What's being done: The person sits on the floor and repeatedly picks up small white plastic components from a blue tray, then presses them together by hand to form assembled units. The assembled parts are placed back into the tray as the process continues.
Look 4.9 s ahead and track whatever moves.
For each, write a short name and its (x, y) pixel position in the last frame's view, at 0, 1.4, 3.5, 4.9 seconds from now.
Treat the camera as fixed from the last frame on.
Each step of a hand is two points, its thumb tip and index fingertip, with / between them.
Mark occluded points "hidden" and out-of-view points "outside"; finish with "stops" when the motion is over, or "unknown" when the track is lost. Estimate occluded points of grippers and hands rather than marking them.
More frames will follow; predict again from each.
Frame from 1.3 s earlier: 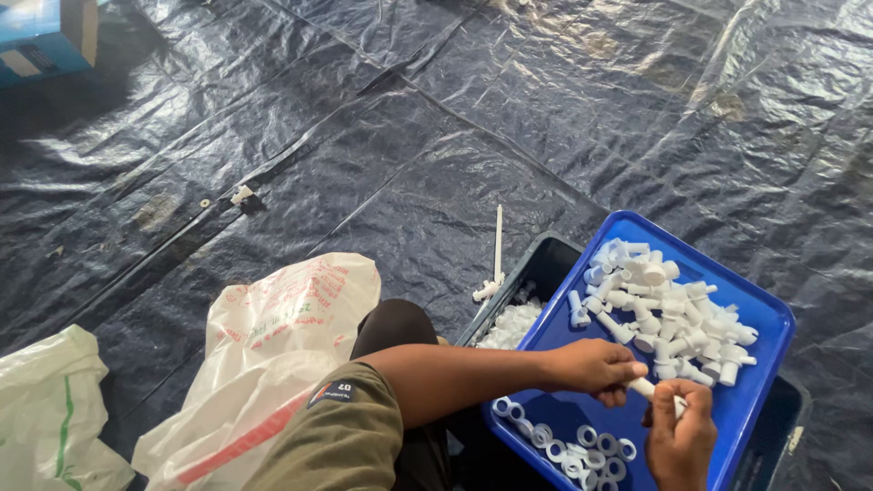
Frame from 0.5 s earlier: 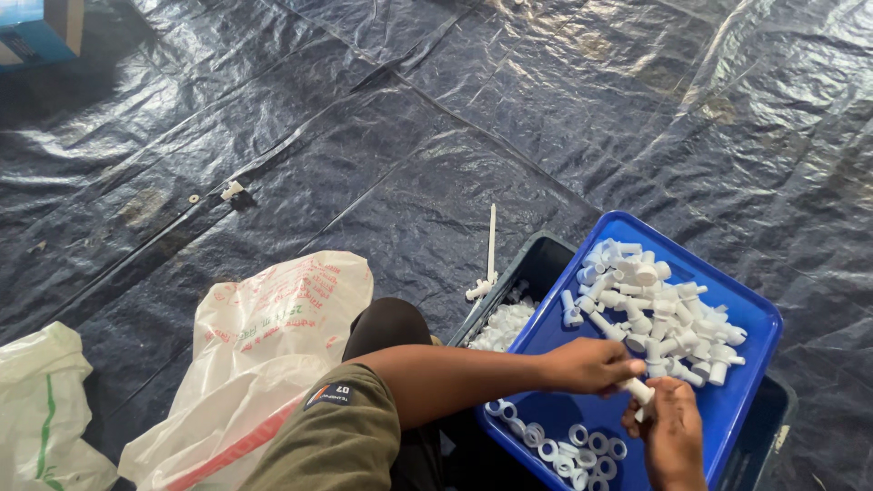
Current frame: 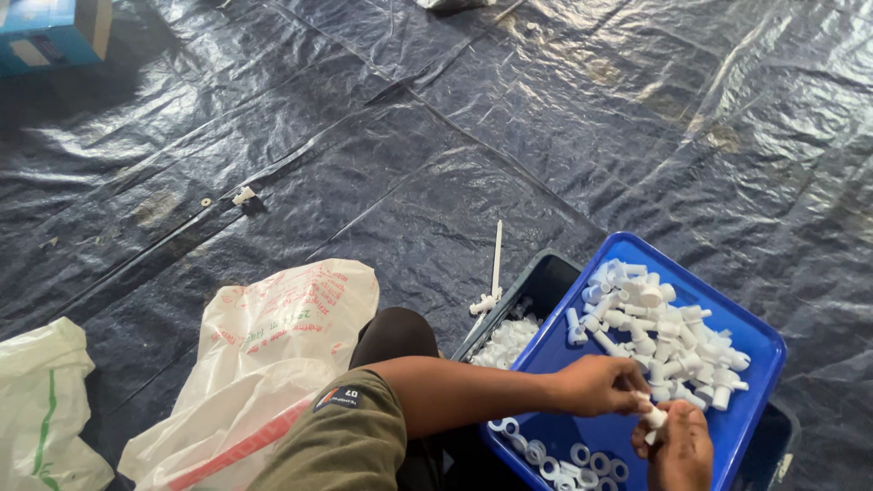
white plastic tap body: (653, 417) (662, 406) (621, 383) (594, 327)
left hand: (648, 415)/(645, 400) (637, 413)/(668, 370) (615, 391)/(625, 381) (602, 321)/(602, 312)
right hand: (686, 414)/(666, 416) (705, 394)/(668, 393) (622, 366)/(619, 364) (650, 392)/(664, 378)

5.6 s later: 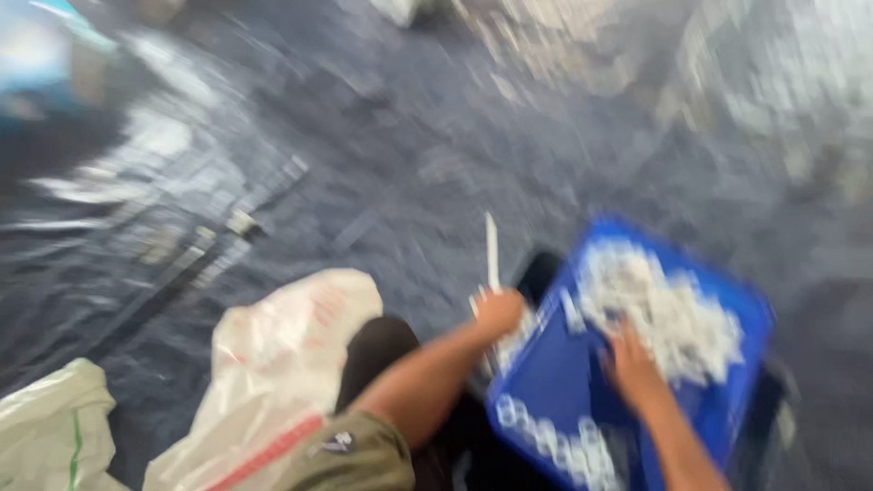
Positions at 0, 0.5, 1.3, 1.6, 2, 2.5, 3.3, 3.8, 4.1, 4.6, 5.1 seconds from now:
white plastic tap body: hidden hidden (600, 379) (631, 400) (631, 407) (626, 408) (628, 408) (638, 406) (637, 404) (635, 405) (624, 395)
white plastic ring nut: hidden hidden hidden (582, 393) (621, 385) (616, 386) (609, 389) (622, 387) (620, 385) (618, 385) (613, 380)
left hand: (514, 312)/(513, 307) (539, 436)/(542, 436) (524, 444)/(536, 438) (589, 397)/(574, 398) (620, 385)/(622, 377) (631, 379)/(610, 387) (614, 384)/(608, 383) (619, 401)/(634, 382) (623, 384)/(620, 377) (622, 384)/(616, 377) (625, 369)/(607, 376)
right hand: (593, 354)/(604, 325) (605, 390)/(618, 357) (599, 387)/(606, 379) (617, 401)/(623, 383) (614, 401)/(637, 386) (613, 407)/(625, 393) (621, 404)/(627, 396) (633, 399)/(632, 393) (623, 408)/(637, 393) (629, 405)/(637, 396) (618, 403)/(631, 391)

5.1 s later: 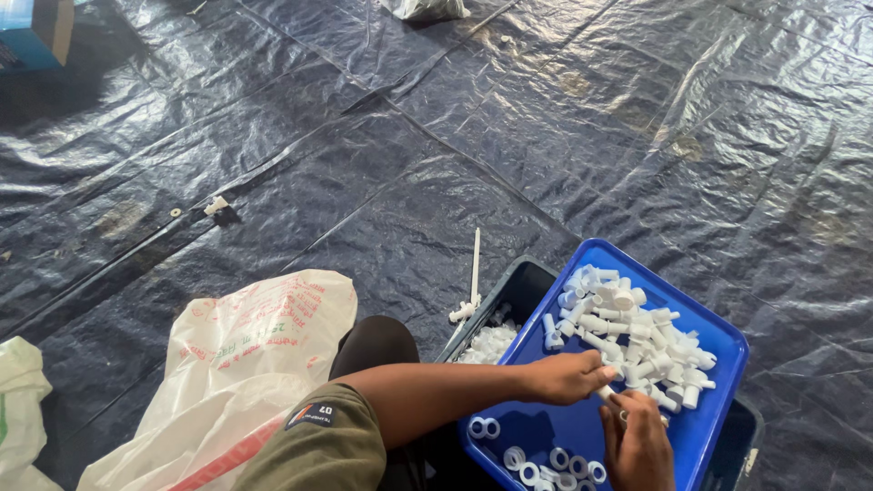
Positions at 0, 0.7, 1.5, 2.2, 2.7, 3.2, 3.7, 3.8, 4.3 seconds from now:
white plastic tap body: (614, 402) (629, 420) (627, 430) (641, 419) (627, 423) (638, 409) (636, 420) (625, 420) (621, 430)
white plastic ring nut: (603, 387) (616, 397) (614, 404) (624, 403) (614, 415) (624, 394) (619, 398) (612, 397) (611, 404)
left hand: (616, 376)/(597, 384) (613, 417)/(625, 390) (618, 412)/(626, 395) (627, 398)/(619, 394) (614, 404)/(613, 396) (614, 399)/(627, 382) (608, 397)/(628, 389) (611, 406)/(628, 397) (608, 418)/(632, 401)
right hand: (607, 410)/(621, 399) (642, 398)/(622, 400) (631, 401)/(607, 413) (635, 411)/(647, 408) (632, 416)/(624, 412) (638, 406)/(636, 400) (624, 416)/(627, 411) (624, 419)/(634, 417) (629, 413)/(633, 411)

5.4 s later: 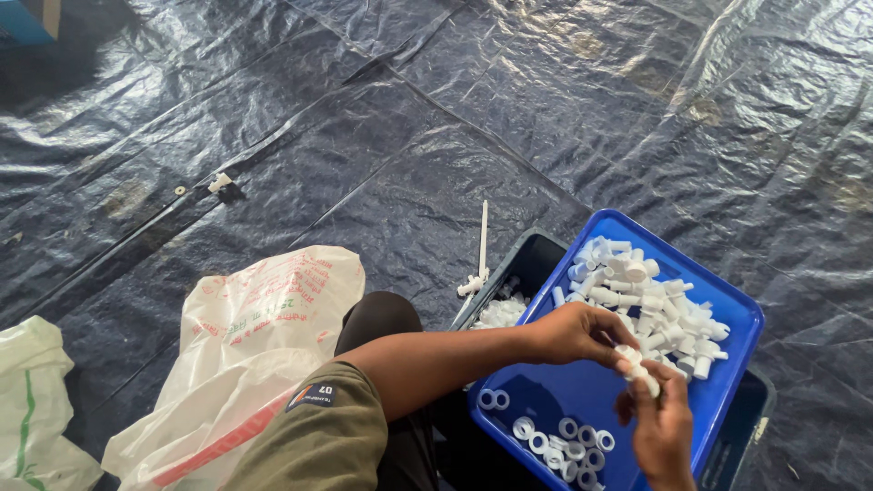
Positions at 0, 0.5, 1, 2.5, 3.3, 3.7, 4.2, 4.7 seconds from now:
left hand: (623, 370)/(635, 353) (528, 303)/(524, 286) (539, 323)/(540, 320) (533, 431)/(545, 427) (550, 444)/(556, 445) (541, 449)/(549, 422) (559, 362)/(562, 349) (555, 380)/(565, 383)
right hand: (648, 380)/(641, 367) (666, 373)/(680, 369) (602, 373)/(615, 337) (569, 422)/(565, 371) (572, 424)/(579, 383) (589, 436)/(594, 405) (596, 428)/(599, 413) (635, 387)/(637, 372)

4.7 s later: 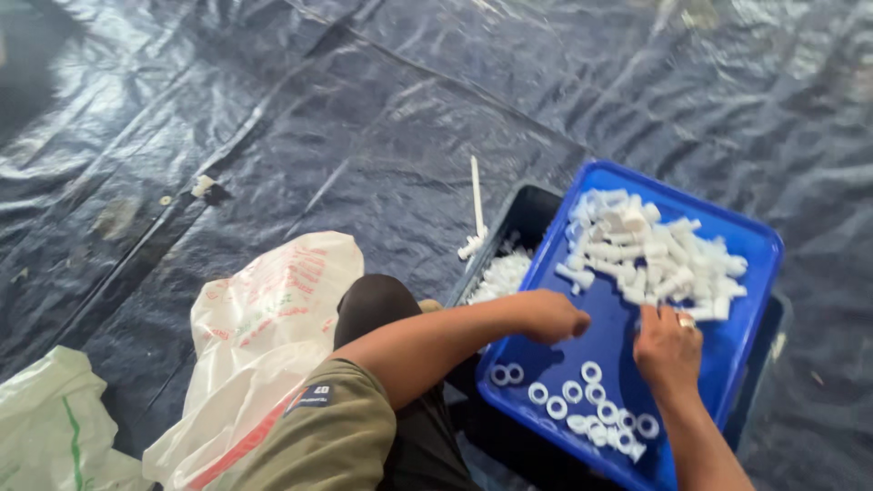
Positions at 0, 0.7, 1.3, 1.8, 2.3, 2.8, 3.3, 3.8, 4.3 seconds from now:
white plastic tap body: hidden (641, 331) (643, 342) (661, 339) (658, 339) (639, 357) (657, 347) (664, 348) (650, 336)
white plastic ring nut: hidden (617, 298) (621, 326) (630, 331) (627, 322) (616, 339) (629, 336) (631, 328) (634, 320)
left hand: (566, 336)/(577, 336) (619, 308)/(621, 296) (625, 318)/(614, 326) (627, 350)/(633, 324) (625, 329)/(632, 305) (620, 318)/(613, 339) (629, 350)/(632, 331) (647, 334)/(641, 316) (637, 321)/(642, 307)
right hand: (649, 331)/(649, 315) (628, 335)/(637, 320) (621, 340)/(634, 322) (651, 324)/(650, 320) (634, 337)/(640, 327) (617, 357)/(629, 343) (646, 338)/(647, 333) (650, 342)/(654, 336) (664, 336)/(659, 326)

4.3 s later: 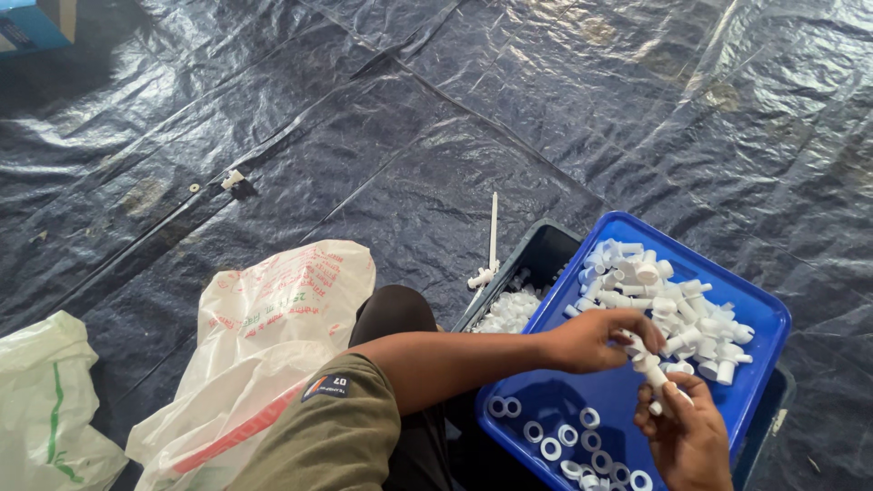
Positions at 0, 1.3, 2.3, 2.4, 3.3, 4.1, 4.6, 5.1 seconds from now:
white plastic tap body: (657, 382) (646, 390) (662, 411) (669, 395) (664, 399) (665, 382) (661, 379) (647, 401)
white plastic ring nut: (645, 361) (641, 369) (654, 390) (651, 373) (654, 376) (653, 363) (647, 361) (646, 376)
left hand: (649, 363)/(654, 350) (646, 372)/(650, 361) (657, 393)/(658, 376) (656, 375)/(646, 367) (660, 389)/(661, 376) (650, 370)/(662, 357) (646, 370)/(645, 363) (651, 375)/(651, 366)
right hand: (671, 385)/(666, 374) (667, 380)/(662, 381) (661, 397)/(673, 386) (674, 392)/(694, 391) (686, 391)/(673, 388) (649, 384)/(677, 376) (651, 393)/(681, 387) (661, 392)/(656, 389)

